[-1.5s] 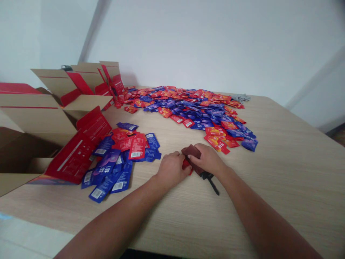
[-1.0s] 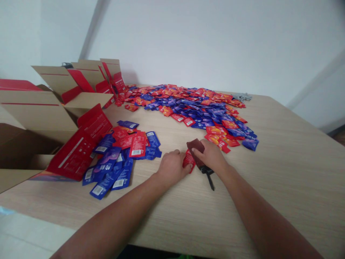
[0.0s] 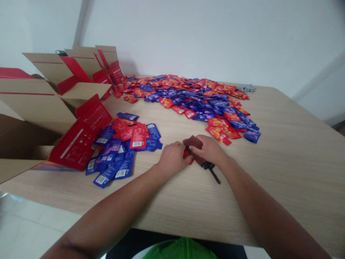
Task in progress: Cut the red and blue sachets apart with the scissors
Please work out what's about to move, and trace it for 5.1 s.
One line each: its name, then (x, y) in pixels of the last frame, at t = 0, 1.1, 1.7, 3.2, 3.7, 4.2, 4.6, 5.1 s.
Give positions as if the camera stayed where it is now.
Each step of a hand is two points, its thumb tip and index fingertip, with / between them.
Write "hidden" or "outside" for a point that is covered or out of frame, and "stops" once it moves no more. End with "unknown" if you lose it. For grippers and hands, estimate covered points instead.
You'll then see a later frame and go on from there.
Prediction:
brown tool with black handle (scissors): (201, 155) (203, 147) (202, 148) (202, 147) (204, 145) (201, 151) (199, 156) (202, 144)
red sachet: (188, 155) (171, 135) (121, 139) (124, 144) stops
red sachet with orange front: (178, 109) (178, 109) (178, 109) (180, 122) (190, 146) stops
left hand: (190, 156)/(185, 152) (166, 137)/(165, 136) (152, 132)/(150, 126) (185, 131)/(184, 125) (192, 161)/(195, 156) (194, 162)/(195, 160) (195, 162)/(194, 161) (194, 162)/(193, 163)
right hand: (191, 147)/(195, 146) (199, 138)/(204, 138) (199, 138)/(203, 138) (198, 137)/(203, 138) (199, 136)/(205, 135) (199, 144)/(198, 138) (195, 149)/(192, 145) (202, 137)/(202, 132)

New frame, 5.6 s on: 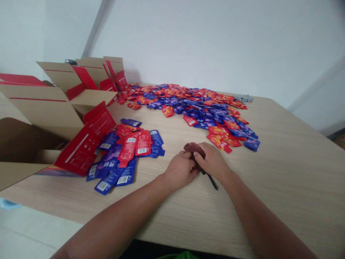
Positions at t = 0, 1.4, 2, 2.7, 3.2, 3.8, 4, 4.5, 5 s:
brown tool with black handle (scissors): (199, 161) (200, 160) (200, 160) (200, 158) (200, 156) (202, 153) (202, 153) (201, 161) (202, 155)
right hand: (196, 154)/(193, 149) (196, 156)/(192, 144) (196, 156)/(191, 146) (196, 152)/(193, 144) (198, 151)/(195, 143) (200, 148)/(198, 142) (200, 148)/(198, 142) (197, 155)/(193, 146) (200, 150)/(199, 144)

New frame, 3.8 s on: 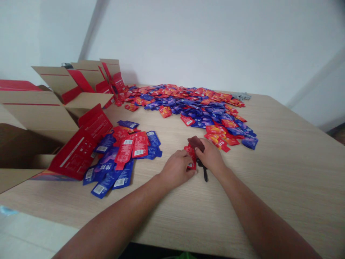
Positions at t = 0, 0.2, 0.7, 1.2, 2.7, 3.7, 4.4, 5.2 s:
brown tool with black handle (scissors): (199, 153) (200, 153) (198, 161) (200, 155) stops
left hand: (196, 172)/(193, 167) (196, 172)/(194, 166) (195, 171)/(192, 164) (193, 170)/(194, 165) (192, 165)/(190, 163) (192, 165)/(189, 162) (192, 165)/(188, 162) (195, 169)/(188, 162)
right hand: (198, 148)/(196, 142) (198, 148)/(196, 142) (195, 155)/(190, 146) (198, 150)/(196, 145) (199, 151)/(198, 148) (197, 152)/(195, 147) (201, 148)/(200, 144) (199, 151)/(199, 148)

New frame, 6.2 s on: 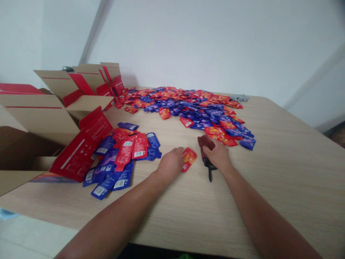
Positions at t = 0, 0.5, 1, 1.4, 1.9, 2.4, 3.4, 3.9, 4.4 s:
brown tool with black handle (scissors): (207, 153) (196, 164) (200, 158) (202, 154) (197, 161) (202, 156) (201, 157) (196, 163) (196, 162)
left hand: (182, 155)/(184, 153) (188, 163)/(184, 160) stops
right hand: (205, 147)/(206, 142) (193, 156)/(190, 149) (196, 152)/(197, 149) (201, 147)/(202, 141) (191, 155)/(189, 149) (200, 149)/(201, 144) (197, 150)/(197, 144) (190, 158)/(187, 149) (191, 156)/(189, 148)

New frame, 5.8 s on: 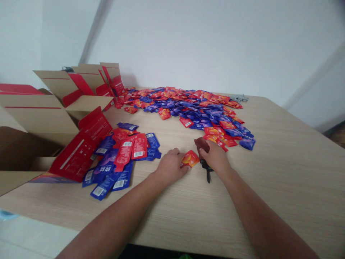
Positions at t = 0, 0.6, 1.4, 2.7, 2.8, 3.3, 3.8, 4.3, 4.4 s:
brown tool with black handle (scissors): (204, 155) (204, 156) (199, 162) (201, 158) (201, 158) (200, 159) (200, 158) stops
left hand: (189, 167)/(186, 161) (182, 161)/(188, 159) (191, 171)/(194, 169) (194, 174)/(195, 174) (194, 173)/(195, 173) stops
right hand: (201, 149)/(202, 145) (201, 149)/(202, 145) (193, 155)/(192, 150) (197, 151)/(198, 149) (197, 152)/(197, 149) (196, 153)/(195, 150) (197, 151)/(196, 145) (197, 152)/(197, 149) (199, 151)/(199, 148)

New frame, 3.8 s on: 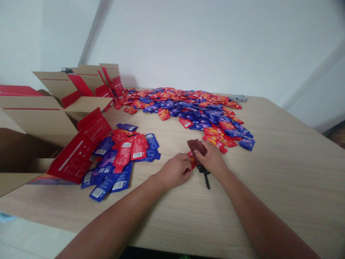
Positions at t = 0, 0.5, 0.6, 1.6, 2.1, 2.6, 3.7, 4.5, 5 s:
red sachet with orange front: (191, 160) (191, 160) (192, 159) (191, 160) (191, 160) (189, 165) (191, 161) (169, 137) (109, 148)
left hand: (191, 172)/(192, 174) (191, 172)/(192, 174) (191, 172)/(192, 173) (191, 172)/(191, 174) (190, 171)/(194, 172) (191, 172)/(192, 173) (191, 172)/(194, 164) (165, 142)/(166, 142) (125, 130)/(128, 122)
right hand: (196, 151)/(196, 146) (197, 152)/(197, 150) (199, 152)/(199, 149) (199, 152)/(199, 151) (201, 151)/(202, 149) (194, 156)/(193, 152) (199, 151)/(200, 149) stops

